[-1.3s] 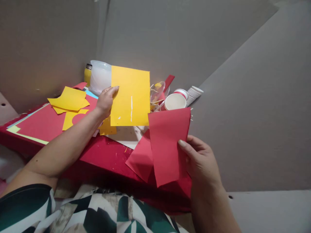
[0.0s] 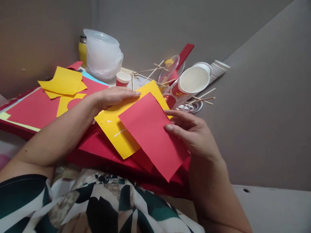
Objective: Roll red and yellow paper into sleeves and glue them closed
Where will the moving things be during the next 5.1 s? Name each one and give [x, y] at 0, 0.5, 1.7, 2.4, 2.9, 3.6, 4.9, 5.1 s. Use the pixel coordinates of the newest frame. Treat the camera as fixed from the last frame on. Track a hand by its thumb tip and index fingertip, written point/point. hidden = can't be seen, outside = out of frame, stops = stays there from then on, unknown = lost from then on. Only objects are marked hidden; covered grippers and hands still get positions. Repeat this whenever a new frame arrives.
yellow paper sheet: [117, 122] [151, 106] [132, 110] [185, 98] [169, 126] [174, 159] [165, 158] [162, 158]
red paper rectangle: [154, 134] [139, 138] [158, 112] [153, 112] [154, 109] [160, 137] [158, 136] [155, 136]
left hand: [141, 96]/[140, 98] [142, 93]/[144, 98] [140, 81]/[146, 88] [150, 89]/[152, 99] [156, 94]/[156, 98] [168, 128]/[170, 135] [153, 133]/[148, 133] [151, 133]/[151, 134]
right hand: [164, 126]/[163, 114] [148, 130]/[145, 120] [170, 113]/[175, 113] [165, 114]/[168, 114] [181, 109]/[180, 112] [187, 116]/[181, 114] [175, 116]/[179, 116] [172, 115]/[176, 116]

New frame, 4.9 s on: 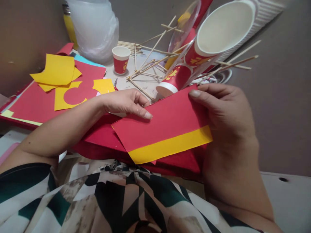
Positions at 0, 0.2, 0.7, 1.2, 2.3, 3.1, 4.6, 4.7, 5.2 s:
yellow paper sheet: [170, 146] [167, 146] [168, 148] [170, 150] [170, 148] [184, 139] [175, 42] [174, 40] [158, 21]
red paper rectangle: [163, 122] [158, 121] [158, 124] [157, 129] [157, 130] [160, 114] [135, 67] [135, 66] [122, 52]
left hand: [155, 119]/[149, 119] [152, 118]/[153, 120] [149, 128]/[156, 124] [159, 122]/[155, 132] [159, 126]/[161, 130] [163, 109]/[149, 118] [120, 45]/[134, 56] [120, 45]/[134, 56] [101, 30]/[109, 43]
right hand: [184, 94]/[191, 93] [181, 93]/[186, 94] [181, 95]/[183, 95] [178, 99]/[179, 102] [181, 97]/[181, 101] [224, 75]/[202, 92] [161, 98]/[160, 111] [161, 98]/[159, 112] [163, 94]/[155, 105]

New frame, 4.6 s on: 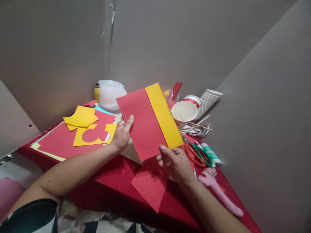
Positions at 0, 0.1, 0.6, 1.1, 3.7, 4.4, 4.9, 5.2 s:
yellow paper sheet: [164, 116] [163, 116] [154, 106] [138, 92] [139, 94] [133, 85] [117, 68] [96, 57]
red paper rectangle: [142, 124] [142, 124] [134, 115] [123, 103] [124, 102] [117, 94] [98, 80] [87, 80]
red paper rectangle: [152, 183] [152, 183] [152, 183] [152, 183] [152, 183] [152, 183] [144, 167] [121, 148]
scissors with orange and green handles: [193, 150] [193, 150] [193, 150] hidden outside [165, 157] [162, 146] [142, 128]
left hand: [134, 114]/[141, 118] [134, 114]/[141, 118] [125, 106]/[127, 110] [112, 98]/[115, 98] [116, 99]/[118, 100] [104, 92]/[112, 91] [79, 82]/[91, 71] [69, 78]/[79, 73]
right hand: [160, 146]/[160, 156] [160, 146]/[160, 156] [161, 143]/[156, 150] [192, 133]/[186, 140] [227, 172]/[235, 183] [167, 165]/[166, 162] [160, 156]/[161, 154] [142, 141]/[140, 138]

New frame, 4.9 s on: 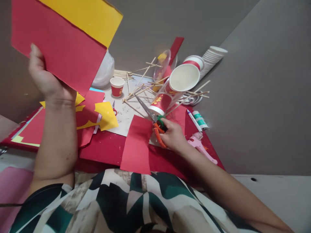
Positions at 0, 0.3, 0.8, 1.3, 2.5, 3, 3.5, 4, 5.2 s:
yellow paper sheet: [85, 16] outside [85, 16] [155, 74] [155, 86] [161, 82] [164, 79] [162, 74] [132, 35]
red paper rectangle: [61, 42] [41, 43] [71, 56] [127, 92] [132, 102] [137, 99] [138, 95] [134, 90] [97, 57]
red paper rectangle: [138, 144] [111, 131] [104, 146] stops
scissors with orange and green handles: [155, 121] [133, 105] [145, 110] [193, 114] hidden [208, 124] [209, 123] [206, 122] [161, 130]
left hand: [30, 48]/[42, 25] [8, 42]/[18, 28] [45, 49]/[53, 46] [112, 83]/[117, 84] [124, 91]/[131, 103] [124, 89]/[133, 101] [132, 95]/[138, 105] [134, 95]/[141, 102] [101, 67]/[104, 70]
right hand: [153, 130]/[154, 129] [134, 119]/[132, 116] [133, 119]/[135, 113] [160, 117]/[161, 123] unknown

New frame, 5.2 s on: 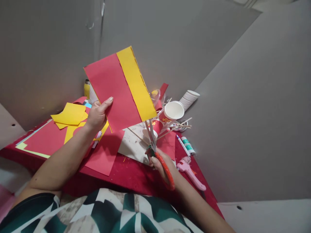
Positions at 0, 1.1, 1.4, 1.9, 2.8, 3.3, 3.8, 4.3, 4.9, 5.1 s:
yellow paper sheet: [136, 84] [140, 88] [141, 89] [142, 89] [142, 90] [143, 89] [148, 95] [148, 93] [151, 98] [151, 99]
red paper rectangle: [113, 92] [118, 93] [120, 93] [119, 94] [119, 94] [121, 94] [126, 99] [125, 98] [129, 104] [129, 104]
scissors with orange and green handles: [154, 149] [152, 145] [151, 145] [152, 144] [152, 144] [152, 143] [153, 143] [154, 143] stops
left hand: [114, 98]/[115, 100] [119, 101]/[117, 105] [120, 102]/[117, 107] [120, 103]/[116, 106] [122, 102]/[119, 109] [123, 106]/[124, 111] [128, 110]/[129, 114] [128, 110]/[128, 114] [131, 116]/[133, 117] [131, 116]/[133, 117]
right hand: [150, 158]/[148, 159] [146, 152]/[146, 154] [147, 151]/[147, 155] [147, 151]/[150, 156] [144, 152]/[152, 158] [147, 151]/[151, 156] [148, 150]/[149, 156] stops

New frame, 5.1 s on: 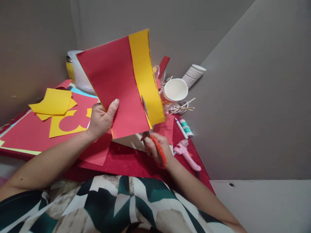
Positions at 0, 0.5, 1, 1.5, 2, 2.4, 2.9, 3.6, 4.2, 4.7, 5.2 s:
yellow paper sheet: [144, 76] [147, 80] [149, 83] [154, 87] [153, 86] [150, 90] [152, 89] [148, 90] [155, 96] [157, 98] [157, 99]
red paper rectangle: [116, 86] [120, 92] [121, 95] [127, 101] [126, 101] [126, 102] [128, 103] [127, 104] [132, 110] [133, 113] [133, 113]
left hand: [119, 101]/[122, 102] [121, 103]/[125, 103] [123, 106]/[127, 106] [128, 110]/[130, 115] [128, 109]/[129, 115] [127, 107]/[128, 112] [128, 109]/[129, 114] [126, 109]/[127, 116] [133, 113]/[129, 123] [134, 116]/[131, 125] [134, 116]/[129, 126]
right hand: [143, 138]/[147, 145] [143, 138]/[146, 144] [145, 137]/[148, 146] [144, 139]/[146, 143] [146, 137]/[146, 144] [154, 133]/[144, 146] [152, 131]/[147, 149] [160, 130]/[147, 149] [155, 129]/[148, 149] [149, 130]/[147, 145] [147, 131]/[147, 144]

